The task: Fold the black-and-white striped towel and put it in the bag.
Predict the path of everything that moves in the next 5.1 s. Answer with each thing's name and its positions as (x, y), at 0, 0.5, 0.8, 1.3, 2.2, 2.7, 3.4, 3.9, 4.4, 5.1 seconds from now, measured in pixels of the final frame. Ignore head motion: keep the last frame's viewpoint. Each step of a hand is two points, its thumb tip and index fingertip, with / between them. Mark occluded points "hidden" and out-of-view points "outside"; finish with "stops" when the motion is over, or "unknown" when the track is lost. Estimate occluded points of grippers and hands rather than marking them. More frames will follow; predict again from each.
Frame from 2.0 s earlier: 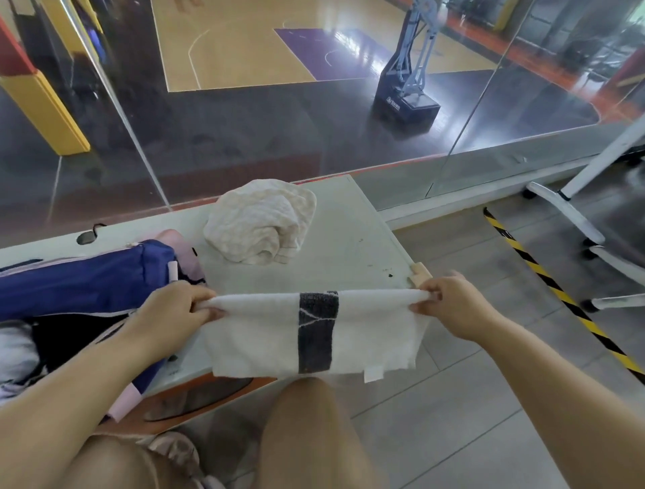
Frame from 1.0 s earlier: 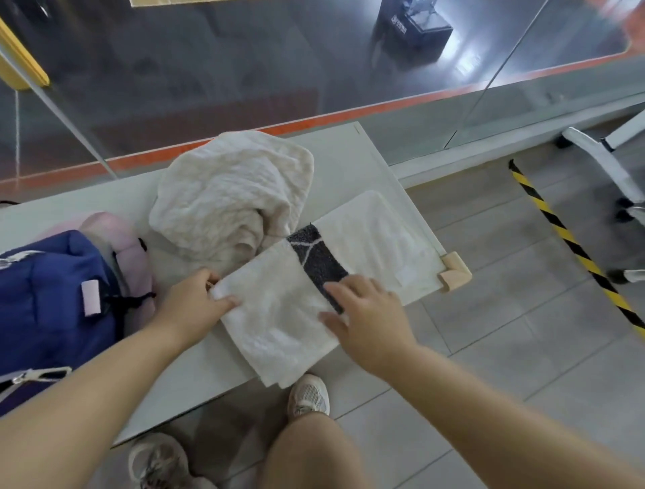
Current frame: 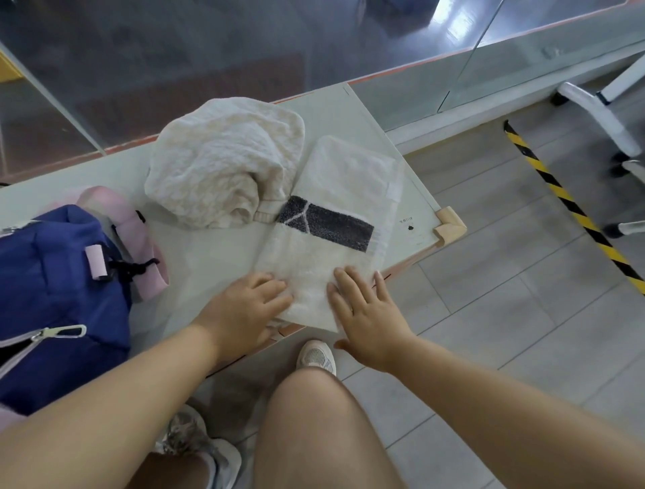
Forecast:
white towel with black stripe: (326, 228) (321, 233) (333, 236) (342, 268) (331, 236) (331, 234) (326, 243) (335, 249) (327, 292) (36, 294)
blue duffel bag with pink straps: (63, 302) (63, 302) (63, 302) (63, 302) (63, 302) (63, 302) (63, 302) (63, 302) (63, 302) (30, 354)
left hand: (274, 328)/(288, 296) (292, 314)/(284, 311) (327, 307)/(317, 297) (326, 332)/(320, 309) (301, 208)/(285, 202) (298, 290)/(304, 244) (304, 233)/(288, 235) (318, 252)/(305, 242) (293, 316)/(301, 279) outside
right hand: (345, 359)/(343, 296) (326, 351)/(338, 286) (359, 331)/(375, 296) (392, 317)/(388, 307) (367, 188)/(381, 195) (362, 296)/(361, 242) (354, 234)/(367, 201) (363, 244)/(363, 186) (363, 314)/(348, 262) outside

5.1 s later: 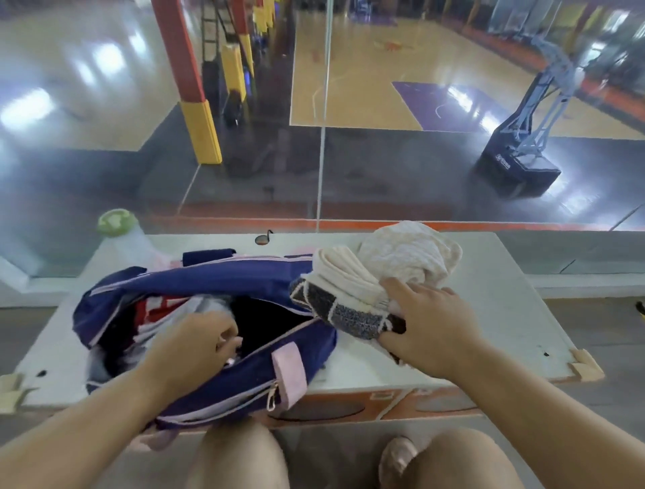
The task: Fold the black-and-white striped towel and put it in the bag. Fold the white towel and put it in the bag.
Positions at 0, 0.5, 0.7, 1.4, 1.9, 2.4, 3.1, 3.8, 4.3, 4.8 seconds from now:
white towel with black stripe: (344, 292) (214, 318) (174, 325) (189, 326) (182, 329) (204, 325) stops
off-white houndstooth towel: (410, 253) (410, 253) (410, 253) (410, 253) (410, 253) (410, 253) (410, 253) (422, 262) (429, 293) (433, 296)
blue duffel bag with pink straps: (212, 338) (251, 338) (256, 339) (267, 334) (275, 332) (252, 333) (241, 320) stops
left hand: (235, 340)/(227, 344) (110, 341)/(117, 308) (106, 344)/(129, 305) (100, 346)/(117, 300) (106, 346)/(115, 304) (118, 343)/(111, 332) (376, 271)/(367, 273) (392, 260)/(376, 252) (404, 278)/(388, 276) (399, 269)/(387, 269)
right hand: (371, 322)/(372, 275) (238, 325)/(221, 288) (203, 326)/(183, 294) (181, 369)/(176, 357) (156, 369)/(155, 332) (222, 351)/(218, 333) (460, 307)/(464, 297) (436, 276)/(443, 283) (482, 284)/(497, 281) (493, 282)/(498, 281)

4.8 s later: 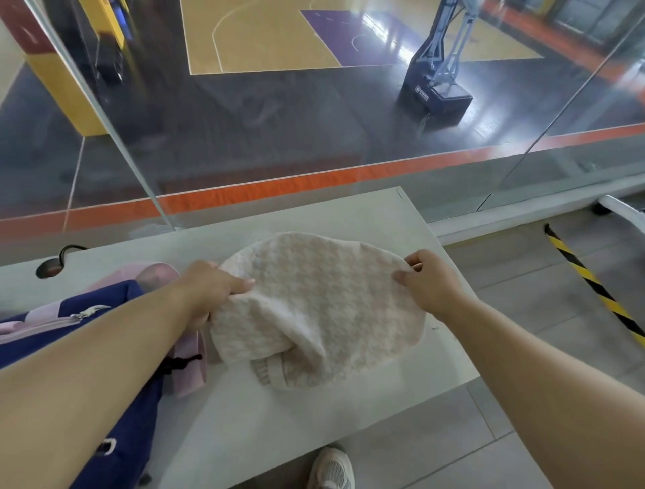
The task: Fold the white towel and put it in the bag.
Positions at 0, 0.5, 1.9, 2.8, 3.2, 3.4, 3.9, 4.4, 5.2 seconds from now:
off-white houndstooth towel: (319, 308) (320, 376) (350, 477) outside outside outside hidden hidden (387, 431)
left hand: (256, 285)/(244, 284) (202, 328)/(237, 335) (77, 307)/(81, 379) outside/(40, 328) unknown
right hand: (394, 271)/(400, 269) (446, 399)/(436, 347) outside/(619, 319) outside outside outside unknown

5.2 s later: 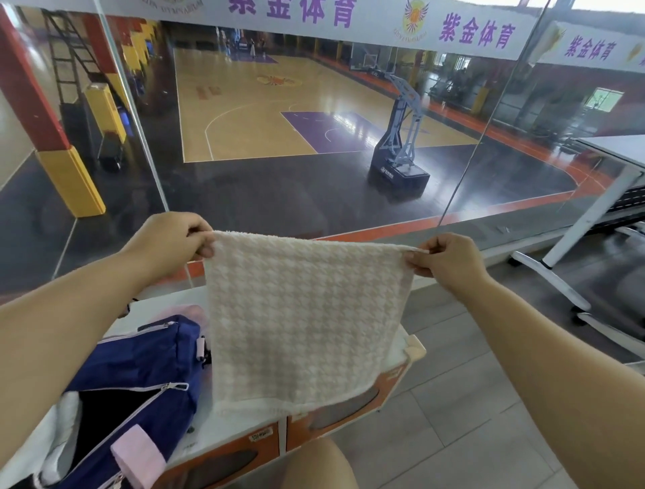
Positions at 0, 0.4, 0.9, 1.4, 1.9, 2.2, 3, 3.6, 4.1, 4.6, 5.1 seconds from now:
off-white houndstooth towel: (305, 321) (316, 243) (311, 355) (309, 339) (308, 338) (304, 339) (307, 335) (308, 335) (309, 336) (314, 335) (318, 331)
left hand: (210, 232)/(217, 241) (217, 231)/(221, 230) (235, 376)/(236, 378) (248, 311)/(248, 314) (253, 305)/(251, 308) (268, 321)/(268, 310) (271, 369)/(275, 361) (286, 399)/(280, 376) (286, 362)/(284, 360) (290, 343)/(291, 334) (293, 320)/(285, 326)
right hand: (405, 257)/(419, 257) (409, 239)/(416, 235) (395, 378)/(399, 374) (376, 319)/(380, 315) (361, 307)/(365, 305) (341, 325)/(343, 315) (331, 349)/(328, 330) (337, 406)/(320, 381) (334, 382)/(323, 370) (342, 327)/(336, 328) (343, 317)/(344, 329)

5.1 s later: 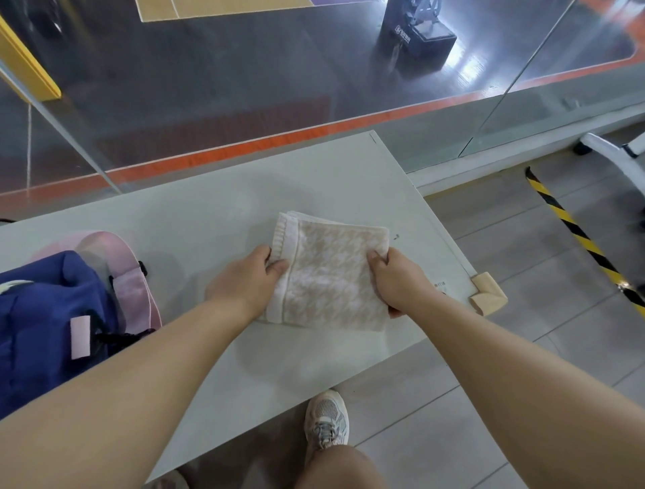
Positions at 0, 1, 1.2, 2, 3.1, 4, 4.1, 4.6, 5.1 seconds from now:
off-white houndstooth towel: (329, 273) (324, 323) (320, 332) (325, 325) (278, 396) outside outside outside outside
blue duffel bag with pink straps: (55, 328) (55, 328) (55, 328) (55, 328) (55, 328) outside outside outside outside
left hand: (283, 256)/(270, 265) (291, 335)/(280, 320) (299, 362)/(281, 317) (302, 314)/(288, 316) outside outside outside unknown
right hand: (373, 248)/(373, 266) (356, 340)/(353, 310) (355, 333)/(356, 308) (352, 300)/(367, 284) (288, 413)/(317, 390) outside outside outside outside

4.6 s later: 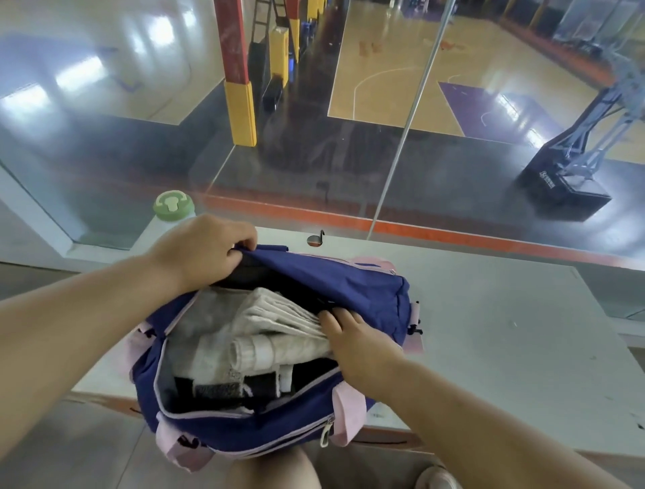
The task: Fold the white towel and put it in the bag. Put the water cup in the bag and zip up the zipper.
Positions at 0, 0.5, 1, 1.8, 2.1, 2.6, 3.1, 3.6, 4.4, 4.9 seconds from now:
off-white houndstooth towel: (280, 331) (313, 332) (324, 332) (308, 343) (318, 342) (321, 343) (323, 344) (335, 356) stops
blue duffel bag with pink straps: (272, 348) (281, 350) (284, 350) (284, 350) (284, 350) (285, 352) (287, 350) (283, 357) (287, 350) (262, 320)
left hand: (235, 247)/(250, 249) (246, 271)/(259, 272) (300, 380)/(301, 364) (291, 413)/(291, 367) (280, 438)/(293, 377) (263, 421)/(263, 429) (283, 415)/(295, 394) (223, 363)/(227, 361) (192, 332)/(203, 323) (170, 265)/(169, 274)
right hand: (343, 342)/(319, 305) (369, 348)/(355, 303) (352, 388)/(339, 363) (336, 369)/(319, 336) (327, 381)/(323, 327) (316, 400)/(331, 323) (334, 396)/(328, 368) (323, 331)/(319, 317) (269, 318)/(264, 300) (222, 241)/(227, 240)

